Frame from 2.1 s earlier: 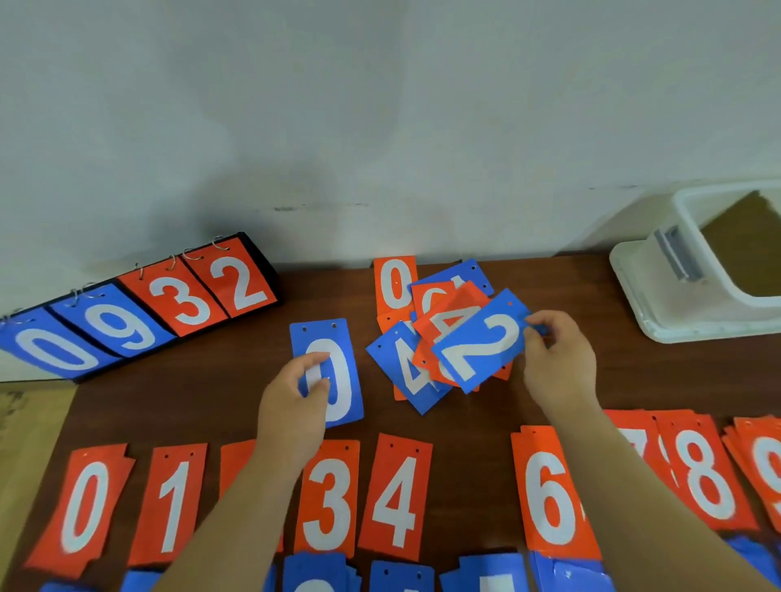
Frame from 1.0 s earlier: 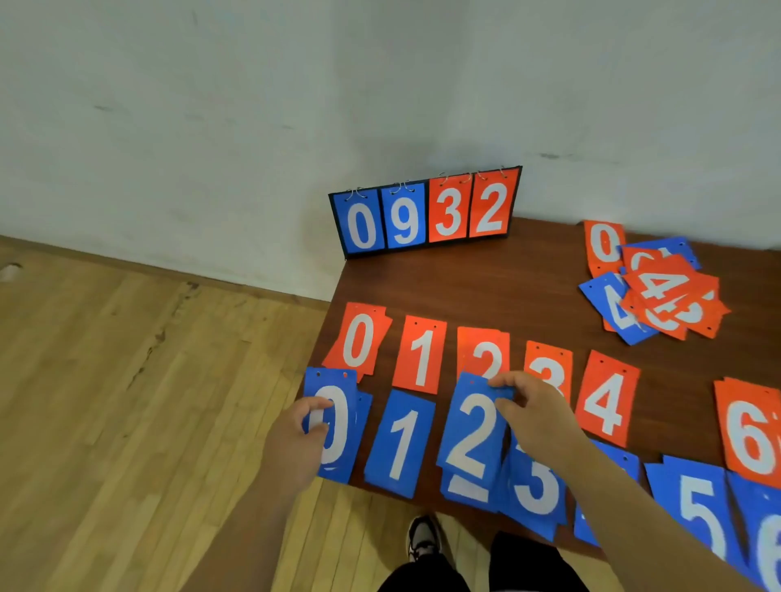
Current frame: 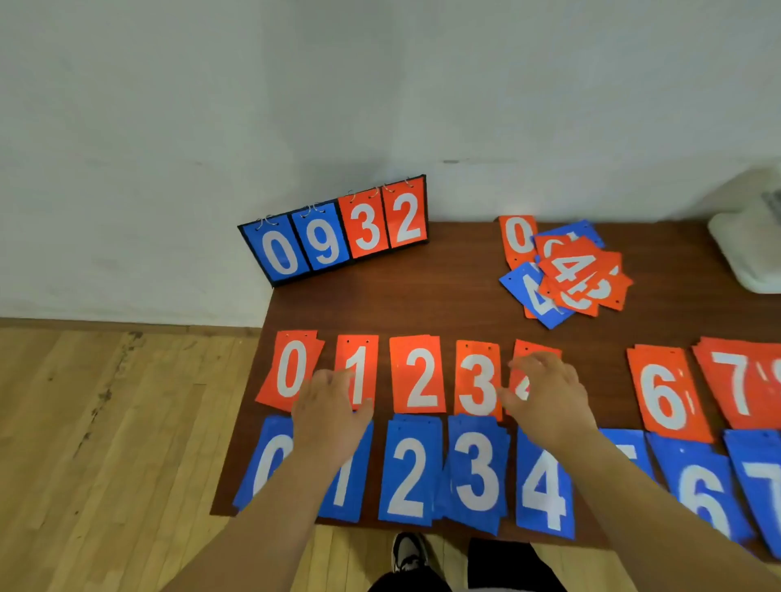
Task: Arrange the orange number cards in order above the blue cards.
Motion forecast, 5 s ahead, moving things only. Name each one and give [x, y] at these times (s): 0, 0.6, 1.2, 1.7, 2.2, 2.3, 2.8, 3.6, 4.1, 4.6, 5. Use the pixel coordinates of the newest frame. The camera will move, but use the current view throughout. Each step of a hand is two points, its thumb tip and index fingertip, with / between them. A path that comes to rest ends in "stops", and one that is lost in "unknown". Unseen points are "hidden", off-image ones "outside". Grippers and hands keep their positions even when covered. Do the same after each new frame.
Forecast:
blue 4 card: [537, 294] [537, 294] [538, 296] [507, 284] [452, 349] [445, 370] [467, 455] [536, 488] [528, 479] stops
orange 4 card: [571, 265] [571, 265] [579, 263] [592, 262] [602, 337] [606, 360] [615, 448] [552, 368] [542, 376] stops
left hand: [371, 394]/[352, 370] [527, 306]/[495, 279] [533, 294]/[519, 275] [498, 257]/[487, 238] [441, 314]/[437, 293] [435, 335]/[434, 313] [455, 413]/[457, 382] [537, 446]/[515, 417] [530, 385]/[499, 363] [542, 291]/[516, 266] [526, 230]/[501, 215]
right hand: [499, 388]/[512, 363] [623, 316]/[635, 311] [573, 270]/[593, 249] [633, 260]/[627, 251] [651, 305]/[638, 293] [655, 328]/[638, 315] [666, 406]/[646, 395] [585, 333]/[567, 324] [613, 328]/[611, 311] [615, 291]/[625, 280] [571, 270]/[604, 249]

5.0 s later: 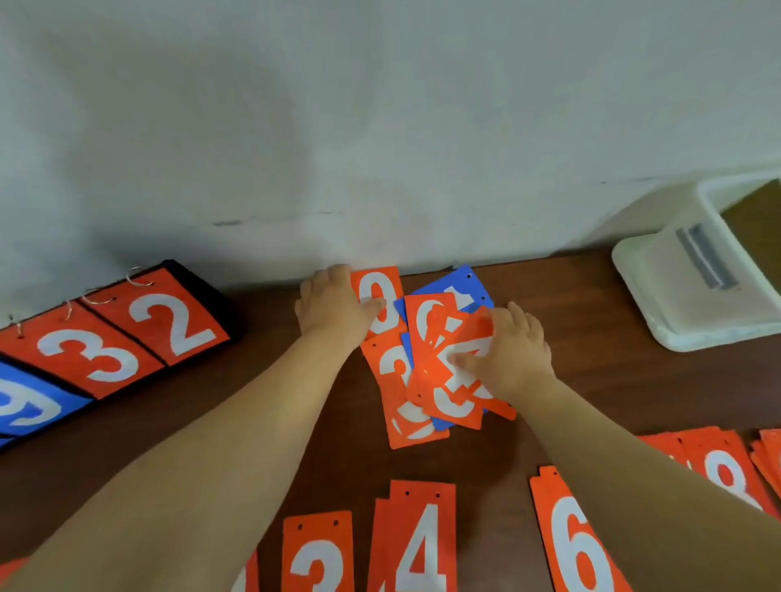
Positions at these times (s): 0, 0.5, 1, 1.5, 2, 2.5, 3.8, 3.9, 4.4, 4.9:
orange 0 card: [377, 302] [362, 303] [334, 436] outside outside outside outside outside outside outside
orange 4 card: [470, 360] [479, 358] [541, 437] outside outside outside outside outside [423, 554] [423, 547]
left hand: [385, 296]/[350, 273] [354, 295]/[349, 275] [315, 414]/[309, 365] outside unknown
right hand: [449, 352]/[492, 308] [497, 340]/[509, 312] [597, 406]/[598, 383] outside outside outside outside outside [442, 512]/[405, 504] [328, 578]/[319, 550]

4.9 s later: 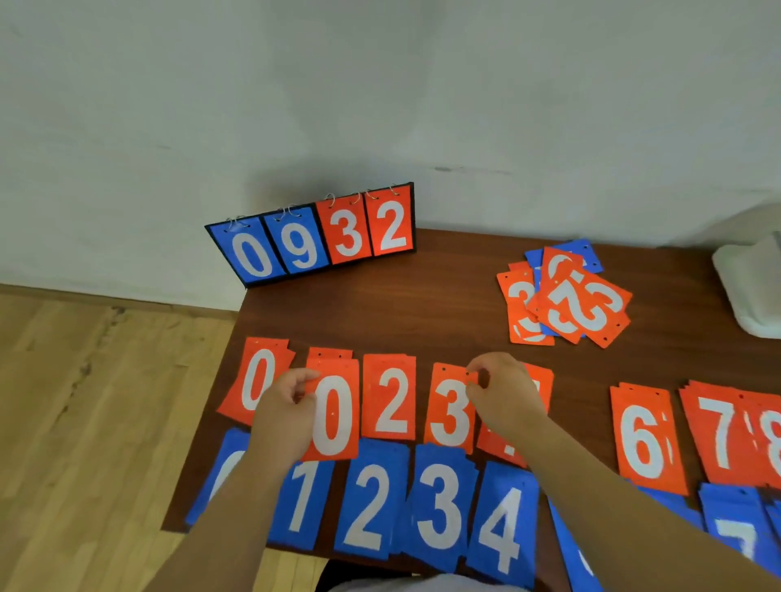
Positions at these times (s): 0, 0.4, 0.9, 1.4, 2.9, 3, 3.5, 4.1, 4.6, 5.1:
orange 0 card: [331, 410] [264, 377] [257, 376] stops
orange 3 card: [521, 303] [521, 303] [521, 303] [521, 303] [439, 334] [422, 343] [419, 419] [447, 413] [513, 444] [474, 426]
orange 2 card: [570, 305] [570, 305] [570, 305] [570, 305] [589, 350] [582, 355] [446, 510] [373, 528] [346, 411] [386, 402]
left hand: [309, 393]/[318, 370] [241, 359]/[251, 339] [320, 367]/[311, 338] [488, 346]/[468, 313] [431, 350]/[435, 332] [407, 366]/[419, 348] [410, 462]/[414, 436] [350, 495]/[360, 478] [329, 403]/[337, 387] [378, 404]/[379, 375]
right hand: [474, 383]/[468, 370] [429, 390]/[425, 381] [439, 380]/[443, 361] [598, 361]/[614, 342] [624, 361]/[634, 335] [623, 367]/[638, 353] [485, 441]/[471, 434] [467, 426]/[459, 406] [531, 439]/[529, 411] [494, 411]/[484, 394]

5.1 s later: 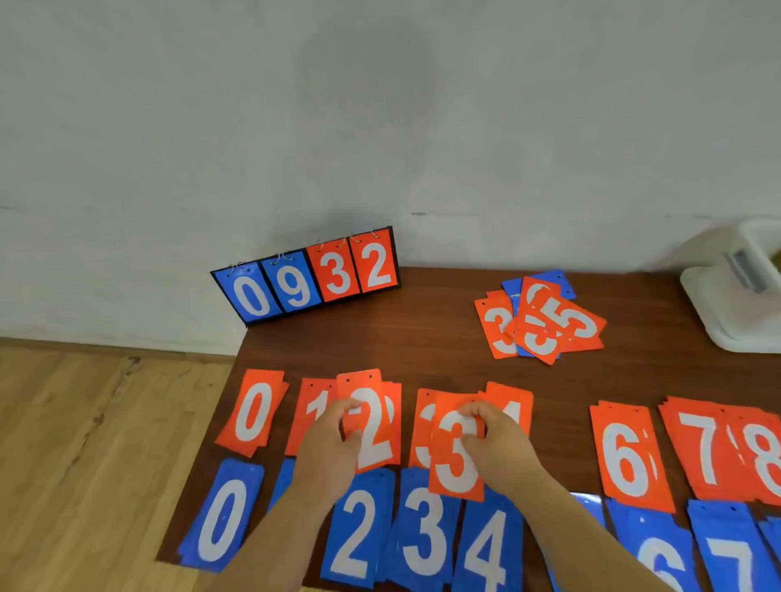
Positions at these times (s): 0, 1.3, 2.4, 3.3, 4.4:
orange 3 card: [455, 447] [429, 433] stops
orange 3 card: [498, 327] [498, 327] [498, 327] [484, 326] [520, 544]
orange 5 card: [571, 319] [571, 319] [571, 319] [573, 319] outside
left hand: [359, 424]/[360, 397] [396, 398]/[388, 371] [508, 375]/[482, 341] [480, 317]/[476, 301] [535, 559]/[526, 512]
right hand: [470, 428]/[460, 412] [506, 415]/[524, 391] [623, 362]/[638, 340] [587, 318]/[585, 317] outside

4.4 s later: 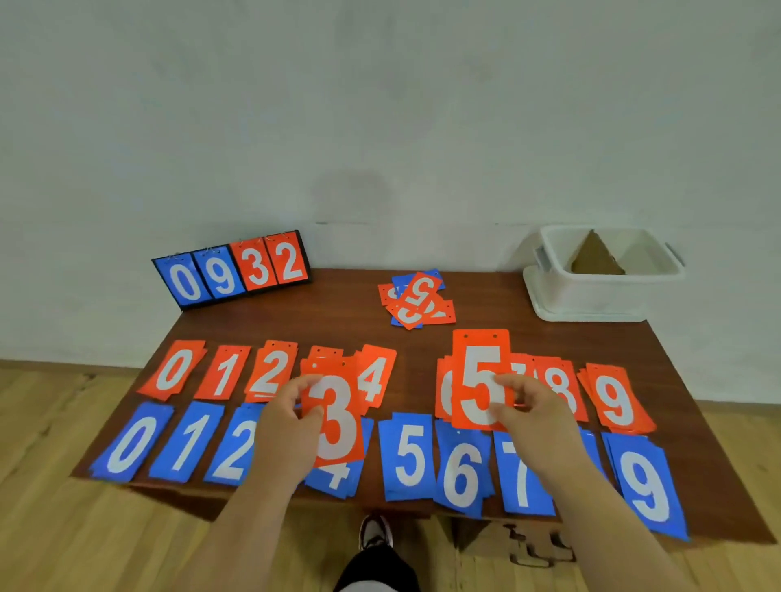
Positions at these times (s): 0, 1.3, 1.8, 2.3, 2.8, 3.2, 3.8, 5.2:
orange 3 card: [331, 413] [290, 376] [318, 371] stops
orange 5 card: [481, 380] [415, 379] stops
orange 8 card: hidden hidden hidden hidden hidden hidden [329, 302] [529, 363]
orange 1 card: [438, 311] [438, 311] [438, 311] [438, 311] [439, 311] [456, 318] [454, 303] [611, 404]
orange 5 card: [409, 312] [409, 312] [409, 312] [409, 312] [412, 317] [399, 312] [359, 317] [359, 317]
orange 5 card: [421, 290] [421, 290] [421, 290] [421, 290] [421, 290] [400, 290] [393, 299] [393, 299]
left hand: [318, 397]/[318, 370] [282, 361]/[288, 344] [320, 370]/[321, 354] [365, 327]/[358, 311] [412, 313]/[399, 295] [390, 303]/[383, 297] [309, 299]/[309, 294] [512, 371]/[527, 351]
right hand: [493, 401]/[494, 375] [404, 389]/[419, 377] [406, 390]/[420, 375] [443, 334]/[457, 325] [440, 313]/[450, 306] [467, 321]/[472, 312] [468, 305]/[476, 294] [645, 395]/[629, 374]

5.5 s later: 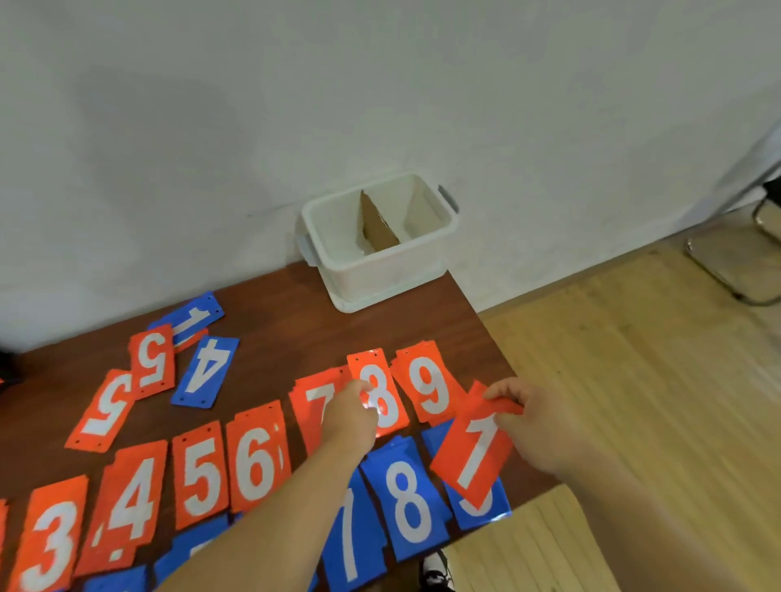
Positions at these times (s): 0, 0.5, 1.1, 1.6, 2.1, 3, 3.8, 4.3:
orange 1 card: [477, 444] [373, 438] outside outside outside outside stops
orange 5 card: [104, 410] [104, 410] [104, 410] [104, 410] [104, 410] [104, 410] [96, 410] outside
blue 4 card: [205, 371] [205, 371] [205, 371] [205, 371] [205, 371] [205, 371] [213, 372] outside
left hand: [366, 408]/[370, 384] [356, 439]/[355, 407] outside outside outside outside [98, 429]/[93, 413] outside
right hand: [507, 423]/[488, 405] [398, 402]/[381, 390] [46, 589]/[16, 587] outside outside [77, 462]/[107, 441] [195, 395]/[213, 370] outside

